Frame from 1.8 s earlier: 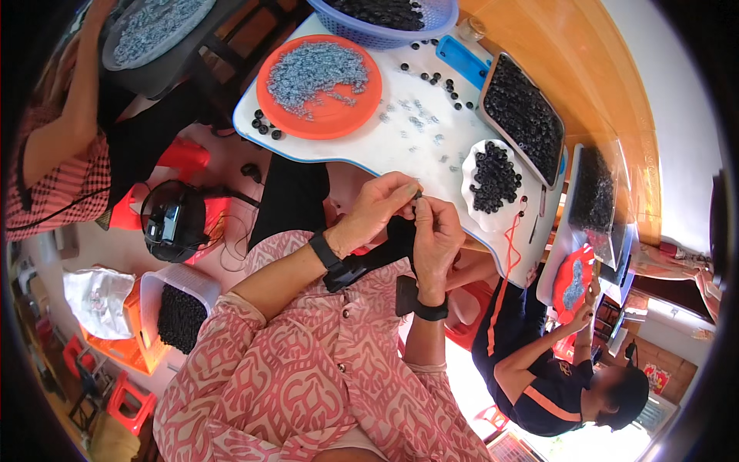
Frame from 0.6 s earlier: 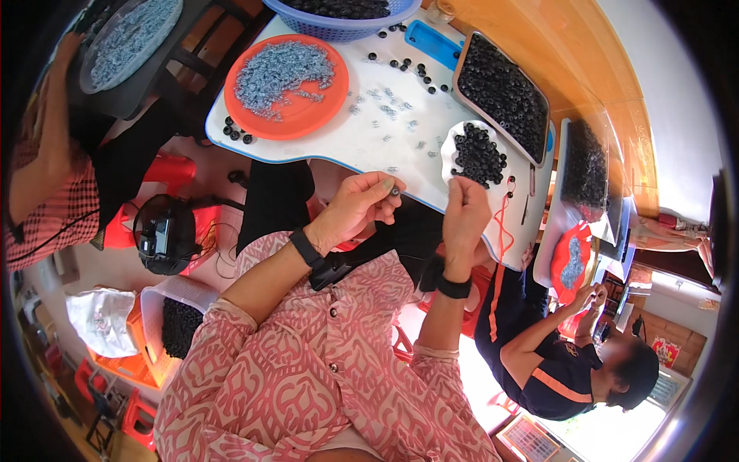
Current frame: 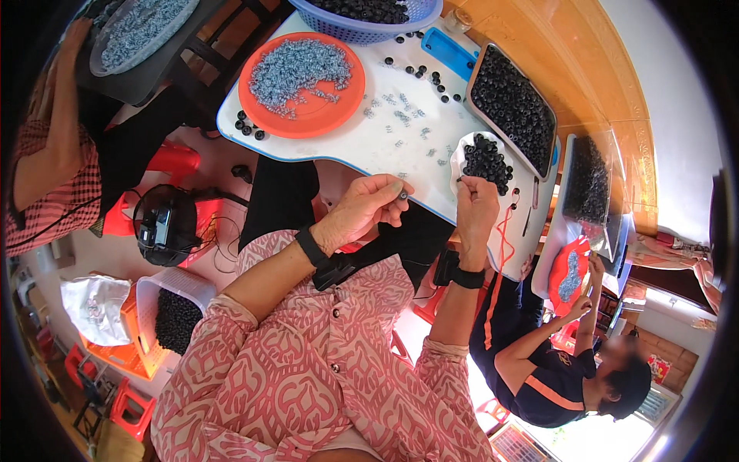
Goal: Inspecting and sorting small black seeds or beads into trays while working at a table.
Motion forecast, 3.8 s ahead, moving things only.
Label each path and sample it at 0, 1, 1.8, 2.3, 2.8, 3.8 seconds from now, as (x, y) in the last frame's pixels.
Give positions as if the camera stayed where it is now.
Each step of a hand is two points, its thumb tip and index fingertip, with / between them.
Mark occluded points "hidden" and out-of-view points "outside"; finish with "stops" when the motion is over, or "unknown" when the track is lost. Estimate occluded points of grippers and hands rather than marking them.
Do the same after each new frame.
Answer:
small black plastic cap: hidden (435, 192) (415, 192) (412, 194) (411, 192) hidden
right hand: (463, 184)/(465, 181) (440, 195)/(438, 178) (413, 199)/(419, 189) (410, 200)/(416, 190) (411, 198)/(418, 192) (404, 204)/(412, 199)

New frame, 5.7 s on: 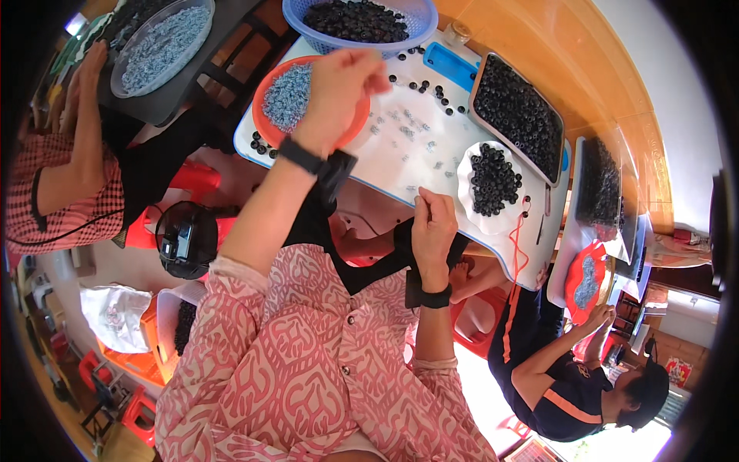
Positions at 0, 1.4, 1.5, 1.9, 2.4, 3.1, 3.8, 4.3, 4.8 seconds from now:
left hand: (378, 57)/(381, 59) (409, 198)/(414, 192) (408, 196)/(412, 191) (409, 198)/(412, 191) (407, 190)/(406, 189) (415, 196)/(413, 196) (467, 181)/(467, 179) (469, 180)/(470, 181) (466, 194)/(472, 186)
right hand: (422, 200)/(423, 191) (428, 195)/(413, 198) (429, 194)/(413, 198) (427, 196)/(410, 202) (420, 199)/(413, 200) (424, 203)/(423, 201) (442, 229)/(440, 226) stops

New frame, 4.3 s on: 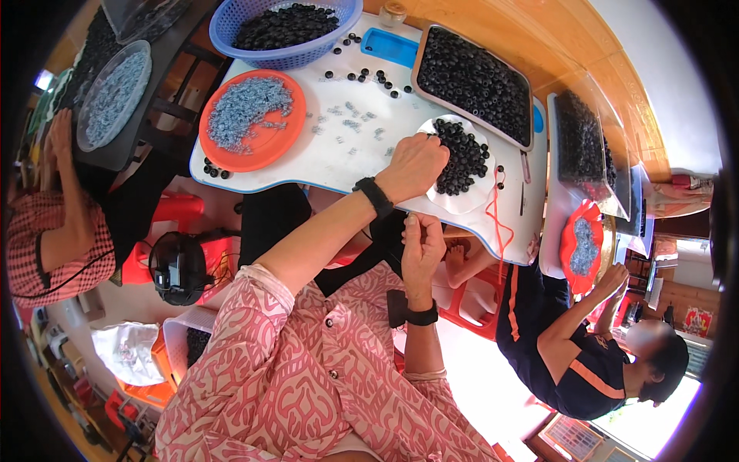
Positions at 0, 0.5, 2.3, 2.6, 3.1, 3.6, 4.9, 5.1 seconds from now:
small blue-gray insert: hidden hidden (357, 192) (349, 190) (347, 194) (345, 199) (338, 193) (336, 192)
small black plastic cap: hidden (432, 169) (338, 186) (341, 189) (343, 193) (345, 198) (338, 192) (336, 191)
left hand: (432, 161)/(433, 162) (426, 177)/(432, 167) (329, 181)/(345, 177) (333, 183)/(350, 180) (346, 197)/(357, 197) (338, 188)/(354, 191) (328, 183)/(344, 184) (325, 183)/(343, 183)
right hand: (412, 219)/(411, 217) (411, 218)/(410, 216) (366, 184)/(368, 181) (355, 197)/(357, 195) (358, 205)/(362, 204) (366, 193)/(370, 194) (371, 184)/(369, 173) (373, 182)/(371, 171)

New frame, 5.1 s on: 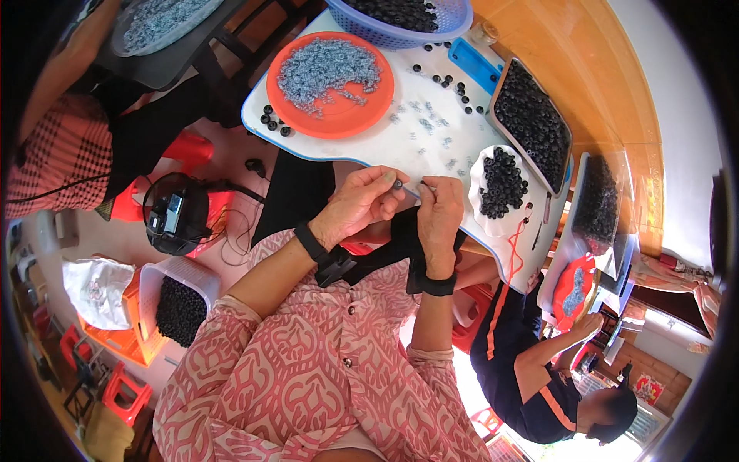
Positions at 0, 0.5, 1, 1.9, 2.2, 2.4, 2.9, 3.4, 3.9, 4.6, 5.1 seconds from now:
small black plastic cap: (397, 184) (403, 185) (406, 187) (406, 191) (412, 187) (416, 188) (412, 189) (410, 194) (411, 194) hidden hidden
small black plastic cap: (421, 183) (417, 191) (414, 193) (408, 193) (414, 189) (418, 189) (414, 191) (411, 195) (413, 195) hidden hidden
left hand: (390, 173)/(405, 178) (396, 176)/(412, 181) (399, 180)/(412, 182) (402, 184)/(413, 186) (402, 185)/(416, 184) (404, 188)/(419, 181) (402, 186)/(417, 181) (403, 189)/(417, 184) stops
right hand: (428, 185)/(430, 174) (419, 196)/(422, 183) (417, 201)/(422, 191) (412, 198)/(416, 191) (414, 197)/(421, 188) (419, 196)/(424, 188) (418, 197)/(422, 193) (416, 200)/(422, 195) (413, 200)/(420, 199) (401, 203)/(407, 199) (409, 205)/(411, 194)

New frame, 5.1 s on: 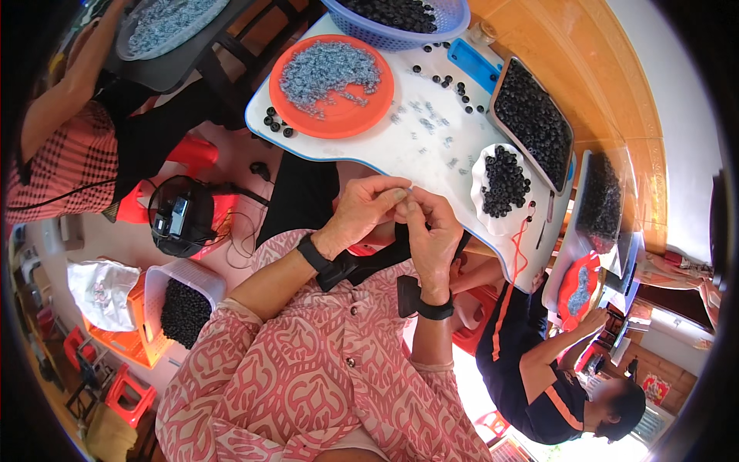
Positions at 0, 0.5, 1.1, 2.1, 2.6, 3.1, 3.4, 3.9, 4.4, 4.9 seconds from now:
small black plastic cap: hidden hidden hidden hidden hidden (474, 182) (450, 188) (434, 193) (421, 185) (424, 189)
left hand: (403, 191)/(413, 185) (398, 123)/(406, 130) (394, 12)/(399, 22) (475, 163)/(472, 161) (480, 159)/(481, 158) (473, 186)/(479, 176) (442, 186)/(458, 176) (425, 193)/(437, 184) (411, 181)/(430, 176) (415, 184)/(430, 180)
right hand: (411, 204)/(413, 193) (424, 191)/(426, 183) (424, 188)/(426, 179) (441, 201)/(446, 200) (443, 221)/(447, 218) (447, 218)/(449, 217) (456, 214)/(458, 211) (442, 207)/(447, 204) (441, 208)/(447, 207) (436, 204)/(443, 202)

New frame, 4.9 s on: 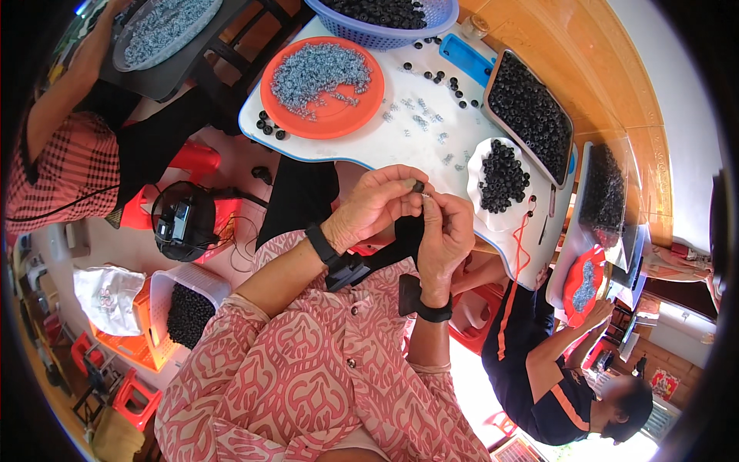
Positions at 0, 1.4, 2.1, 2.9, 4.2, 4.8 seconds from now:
small black plastic cap: (418, 186) (413, 191) (408, 186) (402, 181) hidden (416, 190)
left hand: (408, 181)/(423, 177) (406, 187)/(418, 181) (398, 185)/(411, 179) (394, 176)/(404, 171) unknown
right hand: (430, 200)/(437, 199) (422, 196)/(423, 194) (412, 188)/(414, 186) (486, 185)/(487, 180) (427, 197)/(430, 187) (422, 196)/(425, 187)

